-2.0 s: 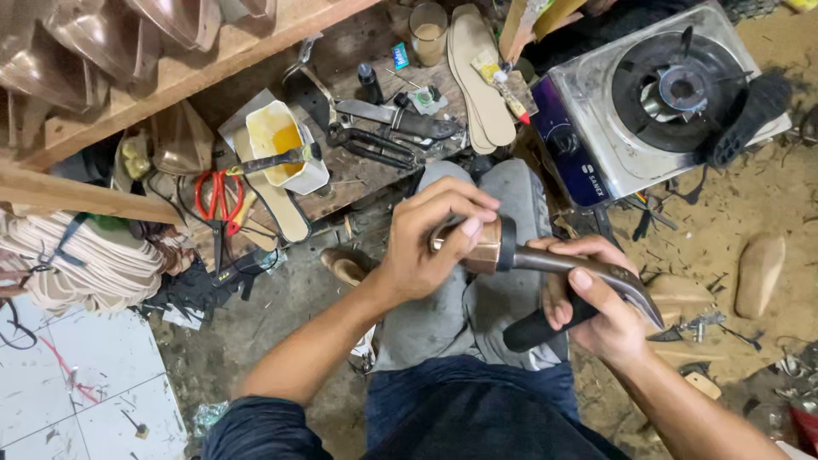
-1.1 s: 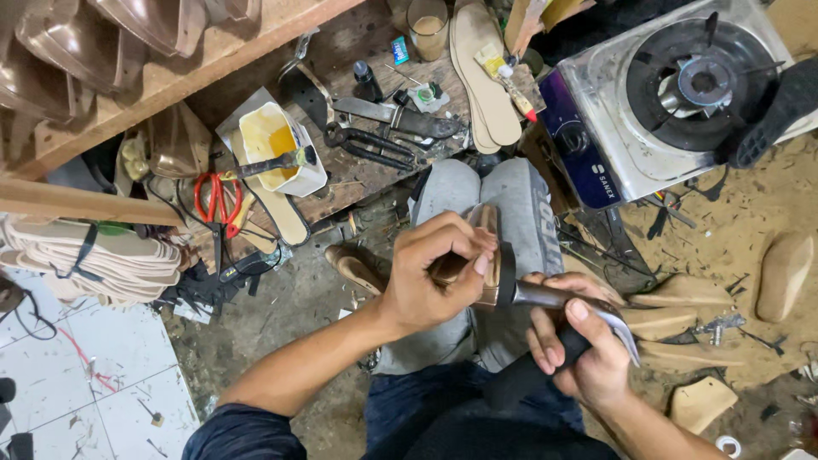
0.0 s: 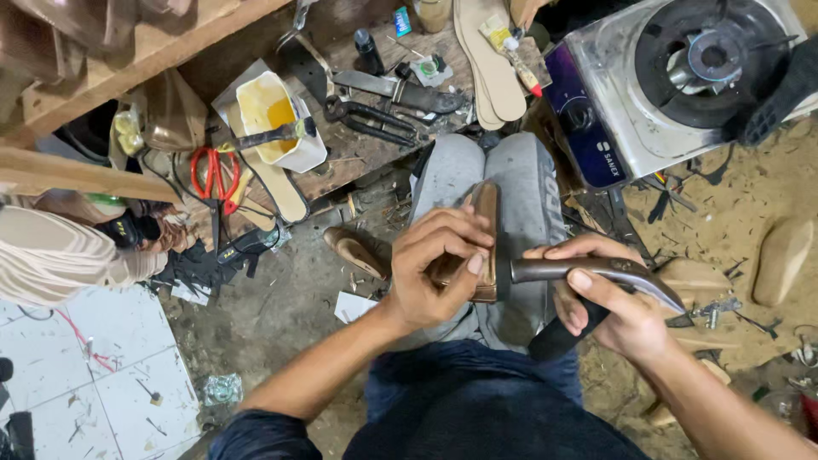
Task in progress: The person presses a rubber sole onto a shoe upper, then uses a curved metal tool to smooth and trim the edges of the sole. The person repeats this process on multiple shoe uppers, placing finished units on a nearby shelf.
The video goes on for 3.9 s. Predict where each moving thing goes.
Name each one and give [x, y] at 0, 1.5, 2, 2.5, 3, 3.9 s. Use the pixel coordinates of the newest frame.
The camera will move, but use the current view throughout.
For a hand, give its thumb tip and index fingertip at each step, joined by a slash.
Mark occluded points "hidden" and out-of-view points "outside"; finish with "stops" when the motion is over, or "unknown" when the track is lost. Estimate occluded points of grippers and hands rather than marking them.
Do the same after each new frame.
bronze shoe on last with black rubber sole: [484, 243] [499, 253] [498, 260] [506, 268] [514, 271] [502, 257]
curved metal cobbler's hammer with black handle: [594, 275] [597, 310] [594, 287] [591, 275] [592, 244] [576, 164]
left hand: [484, 256]/[478, 253] [501, 284]/[490, 258] [503, 294]/[494, 269] [508, 301]/[497, 277] [516, 308]/[504, 285] [509, 294]/[493, 264]
right hand: [581, 273]/[557, 257] [573, 310]/[564, 302] [568, 290]/[559, 286] [577, 278]/[565, 271] [573, 252]/[574, 248] [534, 204]/[529, 194]

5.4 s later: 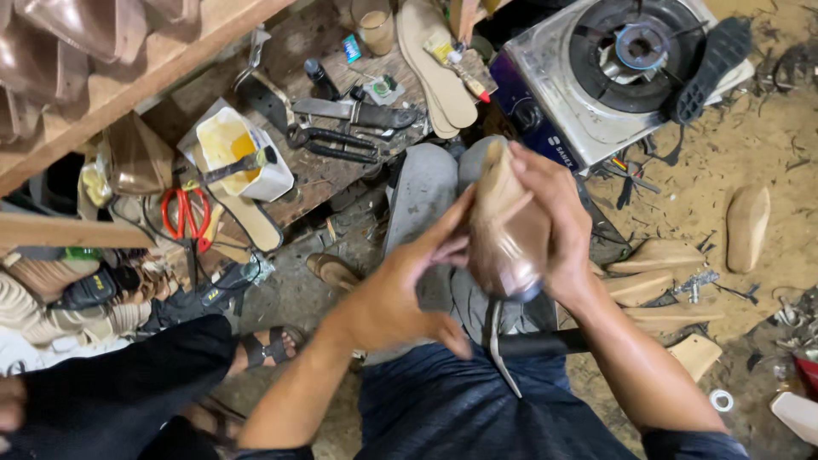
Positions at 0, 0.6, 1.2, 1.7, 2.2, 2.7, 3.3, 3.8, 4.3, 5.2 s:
bronze shoe on last with black rubber sole: [506, 230] [522, 231] [524, 228] [518, 209] [472, 202] [472, 178] [476, 185] [475, 184] [470, 184] [474, 195]
curved metal cobbler's hammer with black handle: [501, 346] [501, 346] [501, 346] [501, 346] [493, 344] [571, 251] [634, 283] [602, 278] [585, 214] [597, 189]
left hand: [452, 352]/[463, 200] [530, 288]/[542, 216] [542, 296]/[544, 213] [554, 271]/[555, 214] [394, 175]/[385, 167] [407, 165]/[402, 158] [408, 175]/[399, 167] [410, 175]/[399, 166] [406, 174]/[396, 164] [422, 190]/[412, 170]
right hand: [492, 228]/[517, 166] [511, 215]/[521, 172] [509, 218]/[515, 178] [482, 236]/[526, 163] [523, 336]/[525, 299] [528, 278]/[538, 261] [553, 314]/[542, 277] [542, 280]/[537, 265] [543, 237]/[545, 246] [554, 204]/[550, 182]

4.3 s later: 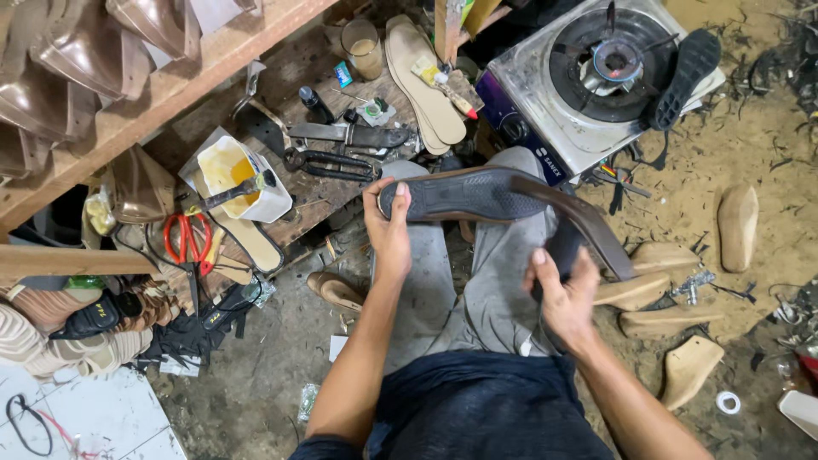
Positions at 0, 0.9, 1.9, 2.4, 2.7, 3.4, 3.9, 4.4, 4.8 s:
curved metal cobbler's hammer with black handle: [575, 220] [587, 198] [511, 181] [601, 243] [591, 222] [502, 202] [517, 129] [607, 240] [657, 264]
left hand: [402, 190]/[392, 181] [418, 205]/[407, 186] [425, 196]/[415, 179] [412, 199]/[403, 180] [414, 197]/[403, 180] [445, 205]/[428, 188] [432, 191]/[417, 176] [415, 193]/[401, 177] [409, 194]/[396, 178]
right hand: [538, 245]/[541, 254] [546, 212]/[540, 191] [485, 202]/[472, 179] [563, 244]/[553, 222] [554, 236]/[543, 213] [477, 220]/[470, 196] [510, 184]/[513, 158] [546, 256]/[540, 249] [565, 263]/[564, 251]

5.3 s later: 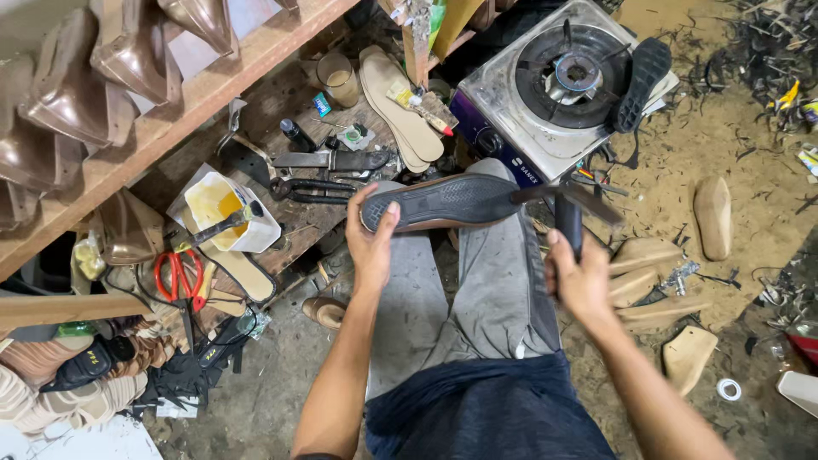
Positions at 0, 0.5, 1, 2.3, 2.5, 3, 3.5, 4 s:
bronze shoe on last with black rubber sole: [442, 204] [462, 197] [467, 197] [427, 220] [428, 239] [443, 236] [492, 221] [465, 266]
curved metal cobbler's hammer with black handle: [567, 201] [452, 229] [441, 225] [524, 398] stops
left hand: [401, 212]/[379, 190] [432, 229]/[398, 188] [437, 228]/[402, 189] [446, 256]/[393, 208] [458, 268]/[408, 208] [467, 270]/[408, 207] [385, 252]/[384, 230] [363, 224]/[385, 204]
right hand: [555, 239]/[554, 252] [449, 256]/[440, 243] [450, 255]/[449, 231] [551, 294]/[556, 284] [514, 253]/[520, 220] [445, 282]/[452, 206] [571, 215]/[553, 180] [512, 315]/[501, 256]

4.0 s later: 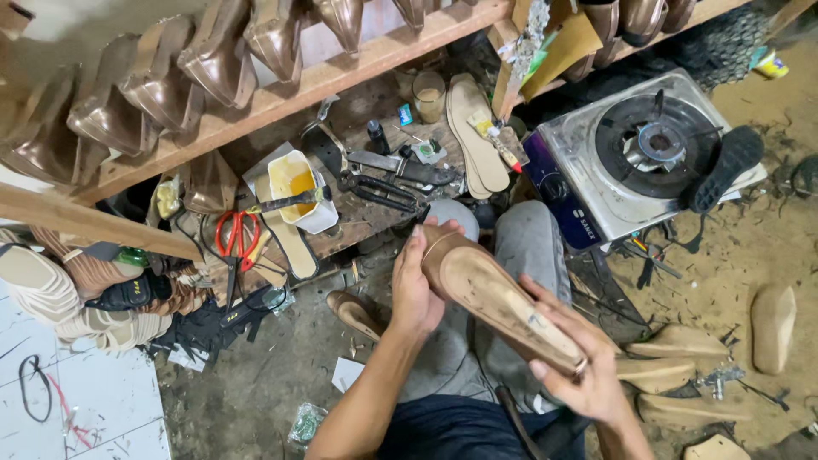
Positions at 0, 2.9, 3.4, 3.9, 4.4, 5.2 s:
bronze shoe upper on last without sole: hidden outside [463, 220] [476, 231] [489, 229] [546, 267]
left hand: [411, 233]/[435, 220] [451, 258]/[461, 241] [430, 222]/[441, 212] [471, 246]/[463, 228] [487, 242]/[480, 222] [554, 273]/[537, 207]
right hand: [535, 362]/[539, 300] outside [520, 291]/[520, 217] [534, 290]/[547, 235] [541, 294]/[561, 243] [549, 329]/[553, 264]

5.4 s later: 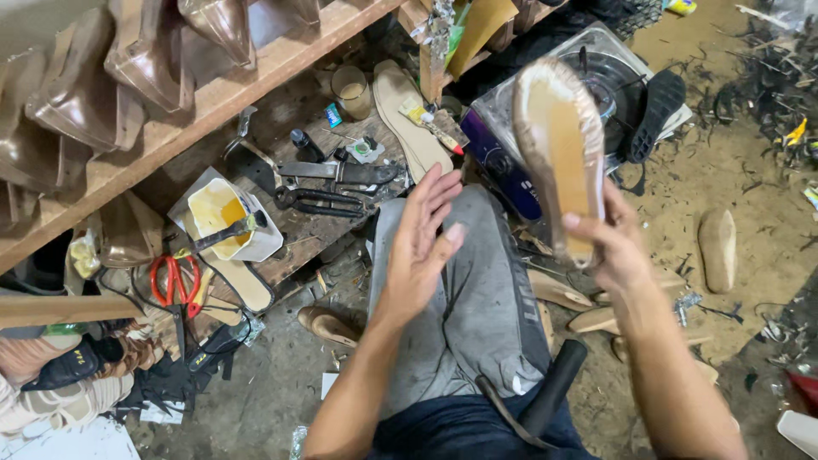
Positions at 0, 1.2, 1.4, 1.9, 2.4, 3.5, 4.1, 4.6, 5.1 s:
bronze shoe upper on last without sole: [562, 156] [502, 209] [452, 232] [435, 229] [442, 229] stops
left hand: [462, 236]/[435, 177] [437, 209]/[428, 168] [440, 211]/[424, 165] [449, 232]/[430, 183] [458, 235]/[440, 185] stops
right hand: [572, 225]/[582, 171] [535, 267]/[516, 210] [503, 274]/[473, 218] [450, 219]/[451, 200] [452, 225]/[455, 208] [458, 213]/[465, 197] [456, 210]/[465, 198] [460, 215]/[461, 193] [458, 226]/[455, 196]

